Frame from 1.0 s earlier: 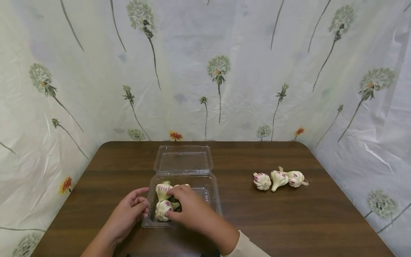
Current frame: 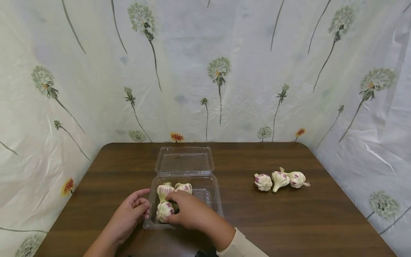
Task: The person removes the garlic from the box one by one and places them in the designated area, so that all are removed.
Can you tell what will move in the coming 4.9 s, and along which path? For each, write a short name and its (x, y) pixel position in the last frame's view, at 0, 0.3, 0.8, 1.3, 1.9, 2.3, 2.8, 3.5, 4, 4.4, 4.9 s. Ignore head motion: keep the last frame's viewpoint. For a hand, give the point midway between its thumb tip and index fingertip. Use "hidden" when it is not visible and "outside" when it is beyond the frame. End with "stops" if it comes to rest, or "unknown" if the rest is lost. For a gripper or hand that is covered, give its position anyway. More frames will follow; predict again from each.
white garlic bulb with purple streaks: (165, 212) (164, 212) (164, 212) (163, 212) (163, 209) (164, 204) (167, 201) (177, 197) (185, 194) (192, 191) (202, 187)
right hand: (174, 207) (174, 209) (174, 209) (173, 208) (174, 203) (175, 199) (179, 196) (188, 194) (195, 191) (201, 188) (212, 185)

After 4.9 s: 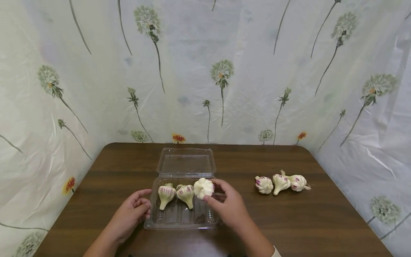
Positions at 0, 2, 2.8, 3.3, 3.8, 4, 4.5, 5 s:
white garlic bulb with purple streaks: (204, 188) (240, 194) (253, 196) (264, 199) (271, 200) (271, 201) (270, 203) (269, 204)
right hand: (213, 186) (248, 191) (262, 192) (272, 195) (279, 196) (279, 195) (276, 197) (276, 198)

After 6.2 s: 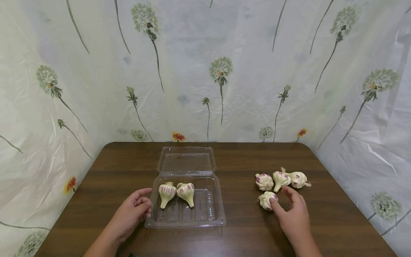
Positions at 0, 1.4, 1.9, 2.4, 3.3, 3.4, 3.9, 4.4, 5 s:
right hand: (281, 189) (241, 193) (228, 184) (218, 180) (206, 178) (204, 178) (198, 180) (195, 183) (192, 187)

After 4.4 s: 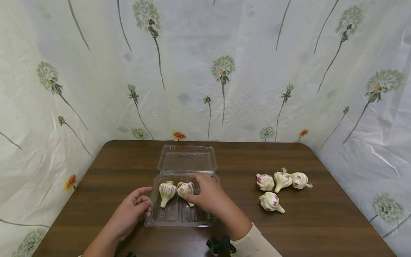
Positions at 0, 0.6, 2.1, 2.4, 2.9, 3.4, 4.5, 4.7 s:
white garlic bulb with purple streaks: (186, 191) (186, 191) (186, 193) (186, 192) (185, 189) (185, 187) (190, 184) (193, 185)
right hand: (196, 183) (192, 187) (194, 191) (193, 189) (191, 186) (192, 183) (197, 181) (199, 182)

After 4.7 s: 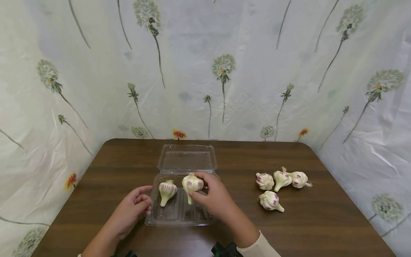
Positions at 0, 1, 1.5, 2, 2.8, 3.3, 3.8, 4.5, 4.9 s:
white garlic bulb with purple streaks: (193, 184) (204, 190) (209, 191) (218, 190) (228, 193) (234, 194) (241, 195) (254, 192) (264, 190)
right hand: (199, 181) (210, 188) (216, 188) (224, 188) (234, 190) (240, 192) (247, 193) (259, 189) (269, 186)

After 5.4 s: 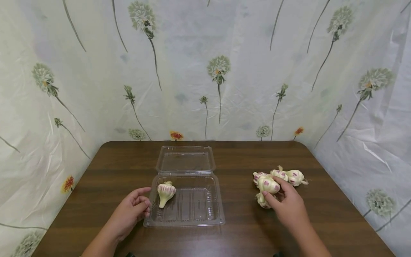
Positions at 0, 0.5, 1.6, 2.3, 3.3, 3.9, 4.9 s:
white garlic bulb with purple streaks: (268, 185) (278, 184) (290, 193) (288, 195) (286, 196) stops
right hand: (273, 180) (281, 179) (294, 187) (293, 190) (291, 191) (293, 190) (295, 185)

